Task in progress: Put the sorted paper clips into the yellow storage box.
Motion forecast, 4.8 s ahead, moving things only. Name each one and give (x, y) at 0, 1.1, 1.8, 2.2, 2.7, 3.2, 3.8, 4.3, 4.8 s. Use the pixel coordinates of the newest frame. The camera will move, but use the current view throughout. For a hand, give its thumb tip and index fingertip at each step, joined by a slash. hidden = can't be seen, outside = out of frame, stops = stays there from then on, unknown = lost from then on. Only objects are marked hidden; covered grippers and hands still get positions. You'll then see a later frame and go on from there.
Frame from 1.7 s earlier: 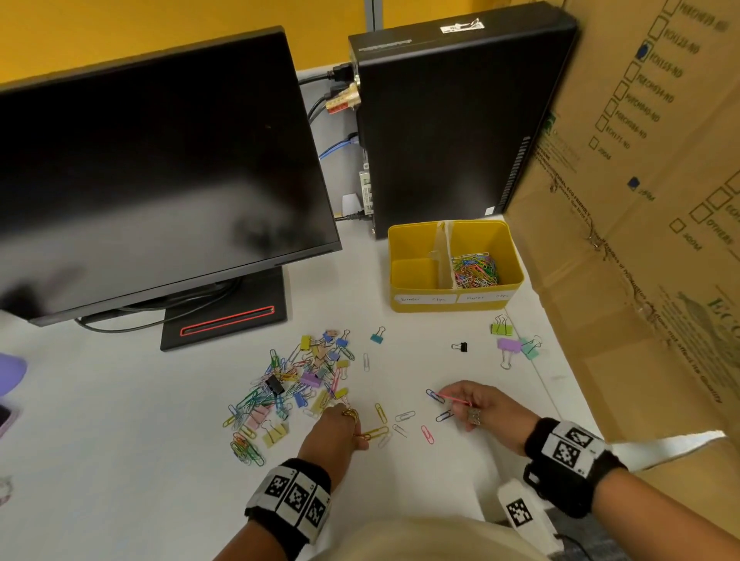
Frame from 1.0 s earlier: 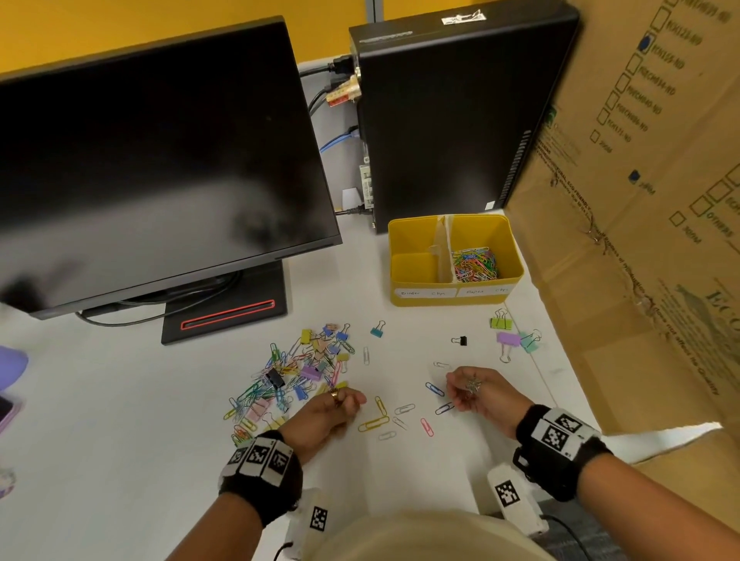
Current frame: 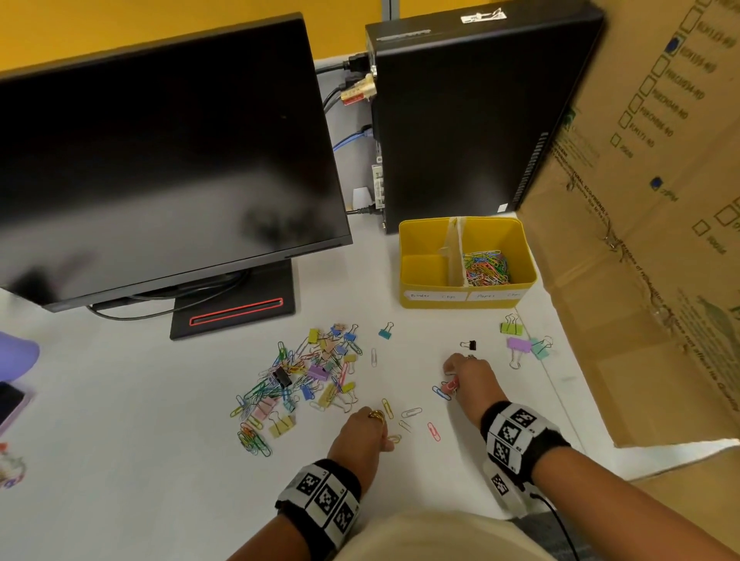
pink paper clip: (434, 431) (434, 431) (434, 431) (434, 431) (434, 431) (434, 431) (431, 429) (448, 423) (458, 417)
yellow paper clip: (387, 408) (387, 408) (387, 408) hidden hidden hidden (383, 407) (381, 380) (380, 355)
left hand: (377, 426)/(379, 420) (495, 235)/(491, 244) (429, 315)/(435, 305) (407, 436)/(411, 404) (407, 421)/(415, 424) (382, 416)/(397, 405) (389, 410)/(371, 400) (380, 353)/(368, 356) (376, 357)/(366, 357)
right hand: (465, 379)/(446, 369) (450, 367)/(454, 366) (475, 376)/(468, 375) (461, 377)/(451, 367) (463, 391)/(454, 391) (463, 414)/(444, 403) (420, 450)/(423, 440) (447, 426)/(454, 432) (457, 413)/(467, 422)

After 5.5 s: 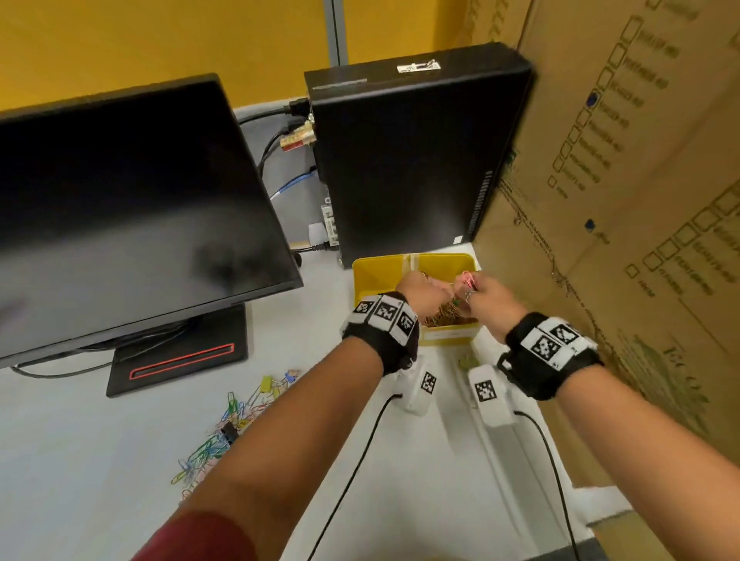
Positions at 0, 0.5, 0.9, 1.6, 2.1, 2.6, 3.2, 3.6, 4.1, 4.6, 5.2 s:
small black binder clip: (431, 385) (431, 385) hidden hidden (458, 407) stops
small blue binder clip: hidden hidden hidden (359, 425) (381, 423) (395, 417) (411, 410) (422, 405) stops
left hand: (445, 287)/(453, 292) (316, 365)/(320, 350) (357, 450)/(338, 407) (316, 462)/(317, 422) (320, 440)/(324, 418) (311, 471)/(311, 451) (322, 488)/(322, 449) (307, 512)/(301, 486) (298, 507)/(300, 502) (249, 509)/(254, 497) (269, 550)/(259, 516)
right hand: (456, 289)/(447, 285) (428, 366)/(437, 366) (437, 382)/(414, 375) (367, 412)/(360, 412) (382, 426)/(371, 419) (376, 409)/(361, 407) (395, 415)/(377, 408) (349, 445)/(338, 439) (406, 480)/(360, 478) (421, 457)/(409, 443) (313, 501)/(302, 503)

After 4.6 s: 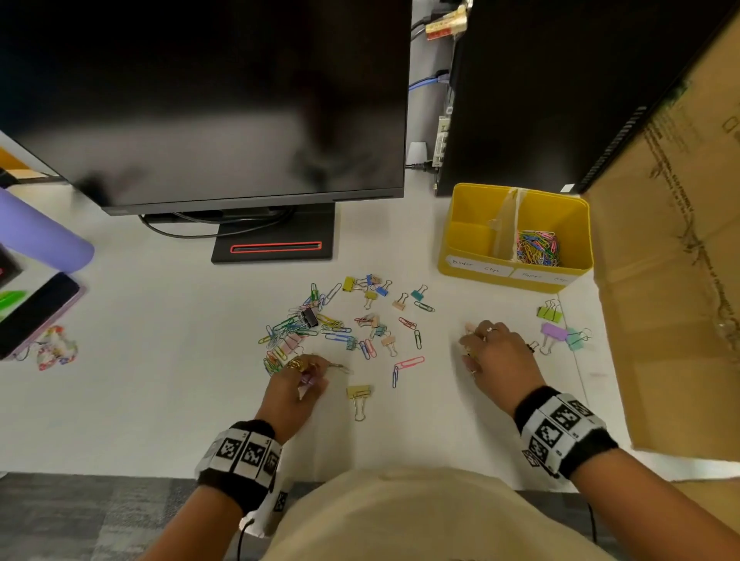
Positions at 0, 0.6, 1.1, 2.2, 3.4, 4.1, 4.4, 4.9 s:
yellow binder clip: (360, 393) (354, 393) (378, 364) hidden hidden hidden hidden hidden
teal binder clip: (417, 294) (417, 294) (417, 294) (417, 294) (439, 275) stops
left hand: (322, 379)/(328, 370) (336, 413)/(327, 388) (365, 374)/(375, 361) (347, 348)/(357, 344) (376, 290)/(389, 271) (314, 342)/(317, 335) (295, 378)/(301, 369) (316, 383)/(338, 354)
right hand: (482, 381)/(474, 366) (376, 389)/(365, 389) (388, 365)/(386, 360) (388, 344)/(391, 343) (429, 308)/(408, 296) (403, 347)/(382, 338) (363, 356)/(345, 337) (347, 345)/(321, 320)

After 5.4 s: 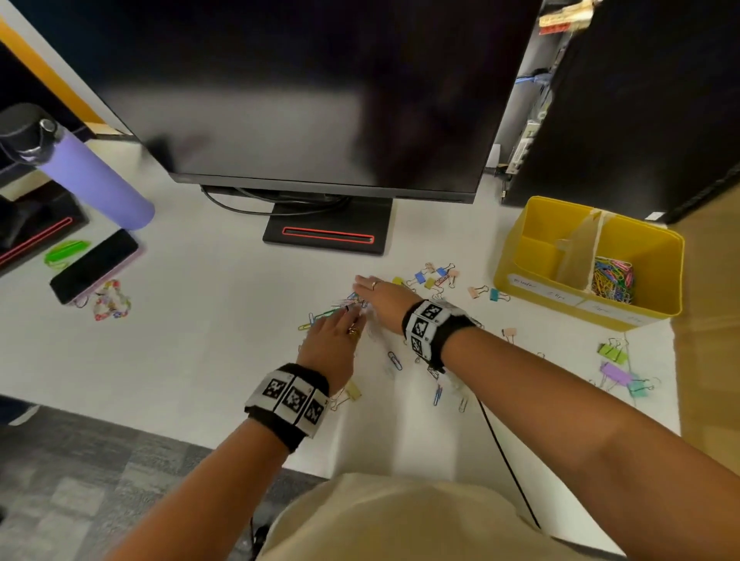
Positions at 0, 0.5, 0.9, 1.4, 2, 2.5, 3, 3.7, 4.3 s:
bunch of colored paper clips: hidden hidden (429, 380) (429, 380) (442, 363) (554, 284) hidden hidden hidden
bunch of pink and blue paper clips: hidden hidden (454, 354) (456, 375) (461, 385) (604, 301) (616, 280) hidden hidden
left hand: (347, 346)/(363, 308) (332, 343)/(339, 321) (370, 333)/(372, 300) (423, 347)/(413, 313) (422, 365)/(433, 349) (552, 285)/(544, 273) (596, 261)/(598, 255) (385, 307)/(403, 282) (419, 284)/(437, 263)
right hand: (385, 301)/(351, 279) (443, 356)/(406, 329) (471, 350)/(460, 315) (446, 398)/(448, 342) (490, 410)/(479, 395) (611, 310)/(609, 320) (625, 290)/(617, 270) (471, 342)/(448, 331) (477, 294)/(463, 293)

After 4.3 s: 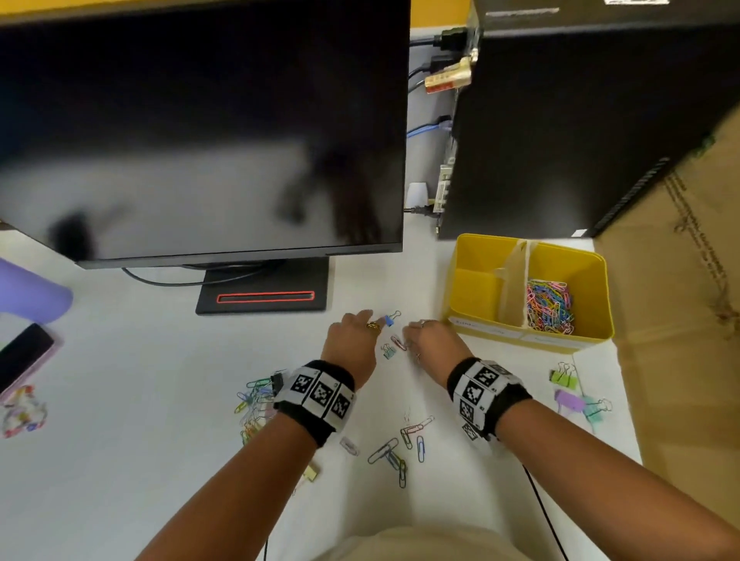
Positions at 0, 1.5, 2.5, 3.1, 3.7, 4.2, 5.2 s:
left hand: (363, 339)/(380, 313) (370, 443)/(380, 428) (361, 433)/(367, 424) (403, 448)/(394, 429) (381, 439)/(399, 437) (403, 440)/(412, 444) (346, 394)/(362, 385)
right hand: (424, 339)/(412, 339) (440, 481)/(416, 466) (420, 441)/(407, 454) (430, 459)/(422, 462) (440, 459)/(431, 454) (461, 459)/(433, 447) (459, 362)/(446, 361)

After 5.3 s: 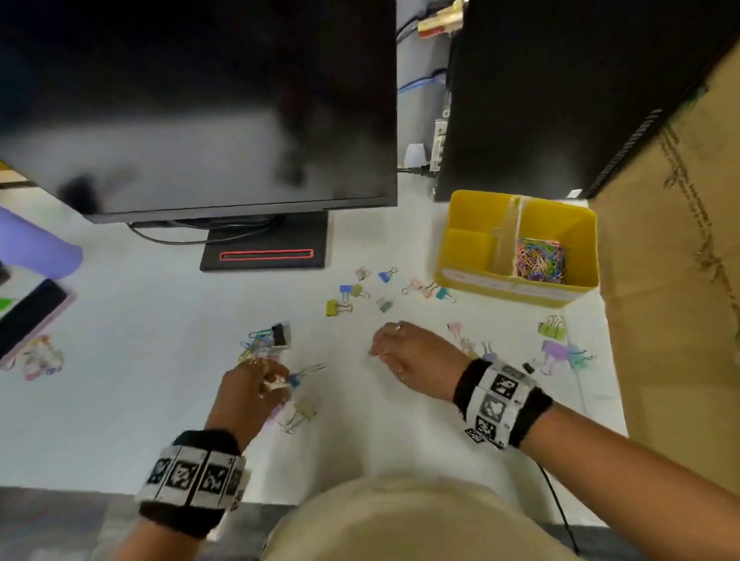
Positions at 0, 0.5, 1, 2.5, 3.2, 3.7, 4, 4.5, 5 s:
large black binder clip: (279, 334) (279, 334) (279, 334) (275, 334) (321, 308) (361, 317) (447, 353) (512, 365) (511, 363)
yellow binder clip: (304, 409) (350, 381) (393, 355) (393, 355) (393, 355) (393, 355) (393, 355) hidden hidden
light blue paper clip: hidden hidden hidden hidden (296, 312) (299, 317) (370, 301) hidden hidden
left hand: (285, 392)/(291, 380) (257, 409)/(265, 397) (269, 366)/(274, 360) (256, 362)/(244, 323) (283, 319)/(278, 296) (288, 318)/(294, 321) (360, 298)/(363, 300) (549, 248)/(533, 245) (305, 385)/(308, 378)
right hand: (389, 354)/(373, 348) (373, 410)/(375, 421) (295, 389)/(286, 387) (279, 333)/(274, 332) (324, 324)/(310, 300) (366, 331)/(350, 307) (455, 357)/(441, 351) (522, 382)/(503, 364) (382, 401)/(356, 391)

